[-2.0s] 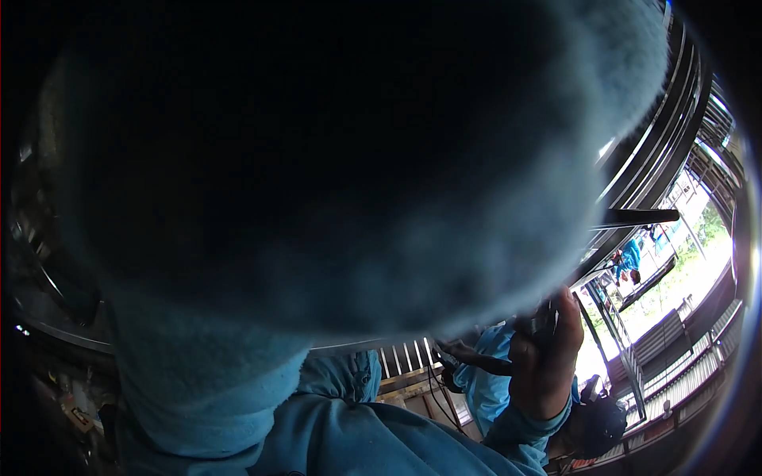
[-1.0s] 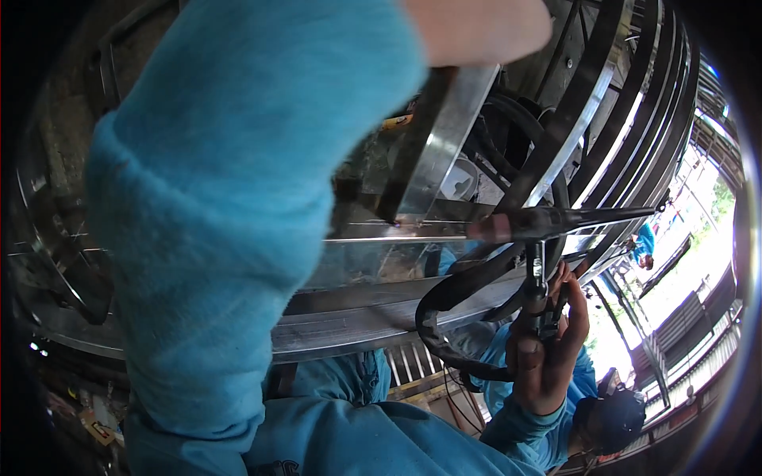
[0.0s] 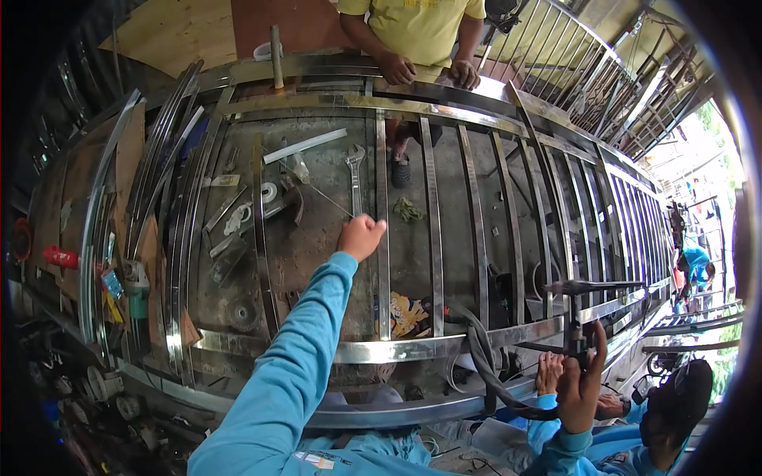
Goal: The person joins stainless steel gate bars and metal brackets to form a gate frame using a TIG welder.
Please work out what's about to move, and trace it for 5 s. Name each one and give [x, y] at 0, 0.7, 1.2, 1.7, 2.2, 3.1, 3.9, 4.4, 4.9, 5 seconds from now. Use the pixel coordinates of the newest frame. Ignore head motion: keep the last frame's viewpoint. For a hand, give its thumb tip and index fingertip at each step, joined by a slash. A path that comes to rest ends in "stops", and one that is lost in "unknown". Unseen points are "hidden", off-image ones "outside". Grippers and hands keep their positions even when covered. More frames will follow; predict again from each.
TIG welding torch: [576, 333] [476, 200] [438, 103] [416, 125] [407, 133] [473, 269] [701, 371] [652, 416] [597, 448] [586, 453]
thin filler rod: [326, 198] [311, 184] [311, 184] [311, 184] [311, 184] [339, 220] [242, 286] [266, 270] [289, 242] [300, 233]
left hand: [385, 228]/[373, 231] [394, 160]/[375, 154] [392, 156]/[379, 157] [392, 154]/[379, 156] [394, 153]/[380, 153] [329, 206]/[329, 204] [250, 260]/[229, 263] [283, 251]/[270, 247] [298, 224]/[285, 222] [298, 221]/[285, 214]
right hand: [574, 357]/[602, 323] [477, 221]/[495, 195] [434, 110]/[446, 91] [414, 135]/[426, 117] [403, 139]/[423, 134] [472, 289]/[499, 260] unknown

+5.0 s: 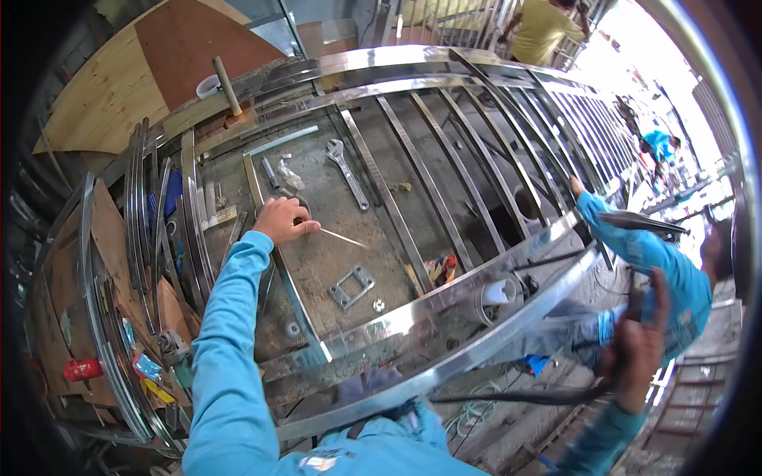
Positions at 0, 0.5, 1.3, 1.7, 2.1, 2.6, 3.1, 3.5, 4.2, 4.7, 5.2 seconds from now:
TIG welding torch: [636, 292] [428, 104] [365, 122] [357, 122] [357, 120] [356, 119] [356, 120] hidden hidden [356, 120] [356, 120]
thin filler rod: [324, 231] [308, 187] [288, 128] stops
left hand: [313, 224]/[297, 224] [312, 136]/[303, 143] [360, 126]/[343, 137] [350, 121]/[348, 133] stops
right hand: [636, 321]/[649, 277] [420, 115]/[439, 102] [363, 125]/[376, 120] [352, 124]/[368, 121] stops

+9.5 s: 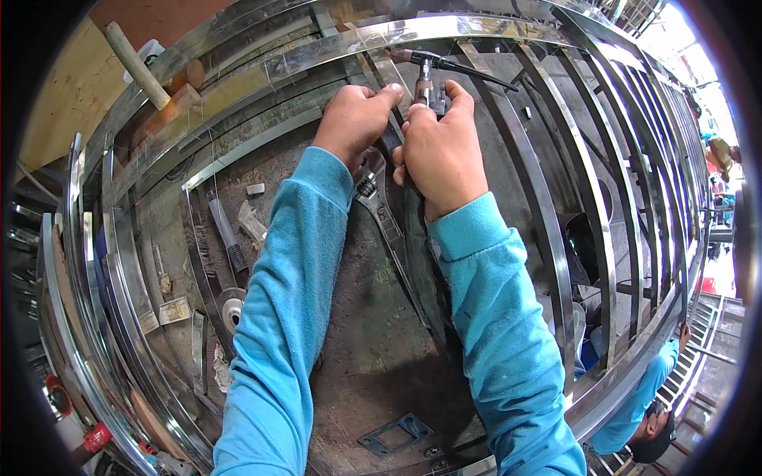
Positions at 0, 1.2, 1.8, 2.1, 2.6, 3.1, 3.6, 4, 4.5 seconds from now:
TIG welding torch: [424, 94] [428, 93] [429, 93] [443, 100] [502, 174] [477, 180] [479, 179] [476, 181] [482, 181]
left hand: [396, 92]/[391, 109] [399, 91]/[394, 89] [397, 89]/[395, 108] [402, 89]/[398, 109] [290, 122]/[284, 106] [303, 126]/[302, 122] [318, 101]/[312, 95] [330, 112]/[328, 99] unknown
right hand: [413, 105]/[445, 87] [417, 109]/[444, 84] [419, 108]/[450, 89] [434, 113]/[465, 93] [473, 208]/[499, 170] [459, 214]/[486, 175] stops

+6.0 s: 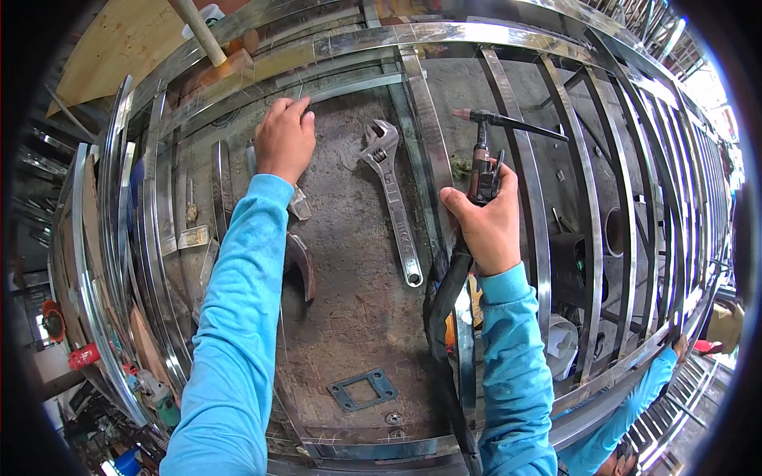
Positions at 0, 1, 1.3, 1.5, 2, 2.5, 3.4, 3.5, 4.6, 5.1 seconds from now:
TIG welding torch: [481, 169] [512, 191] [537, 227] [543, 237] [565, 311] [544, 334] [552, 336] [556, 337] [701, 399] [667, 262]
thin filler rod: [282, 315] [280, 133] [280, 133] [280, 133] [280, 133] [280, 133] [280, 133] [280, 133] [243, 112] hidden
adjustable wrench: [396, 202] [382, 196] [335, 180] [327, 168] [319, 136] stops
left hand: [308, 115]/[305, 99] [395, 193]/[371, 152] [343, 170]/[323, 141] [335, 162]/[317, 130] [389, 122]/[369, 108] [399, 83]/[390, 75] [396, 81]/[392, 77] [386, 80]/[381, 77] [211, 134]/[220, 129] unknown
right hand: [448, 192]/[487, 169] [481, 222]/[522, 184] [506, 260]/[548, 216] [514, 277]/[555, 234] [535, 343]/[576, 299] [516, 365]/[559, 325] [525, 366]/[562, 329] [528, 367]/[565, 330] unknown

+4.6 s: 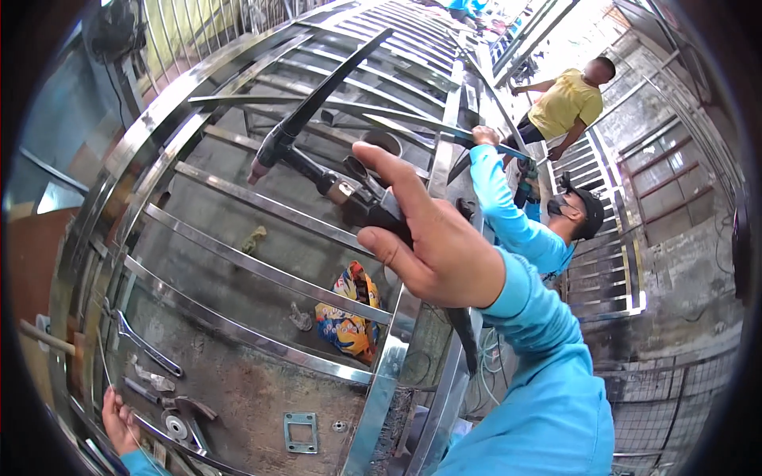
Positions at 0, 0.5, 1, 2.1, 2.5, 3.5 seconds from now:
TIG welding torch: [345, 194] [198, 236] [133, 261] [154, 261] [150, 267] [145, 265]
thin filler rod: [105, 363] hidden hidden [105, 288] [109, 280] [112, 274]

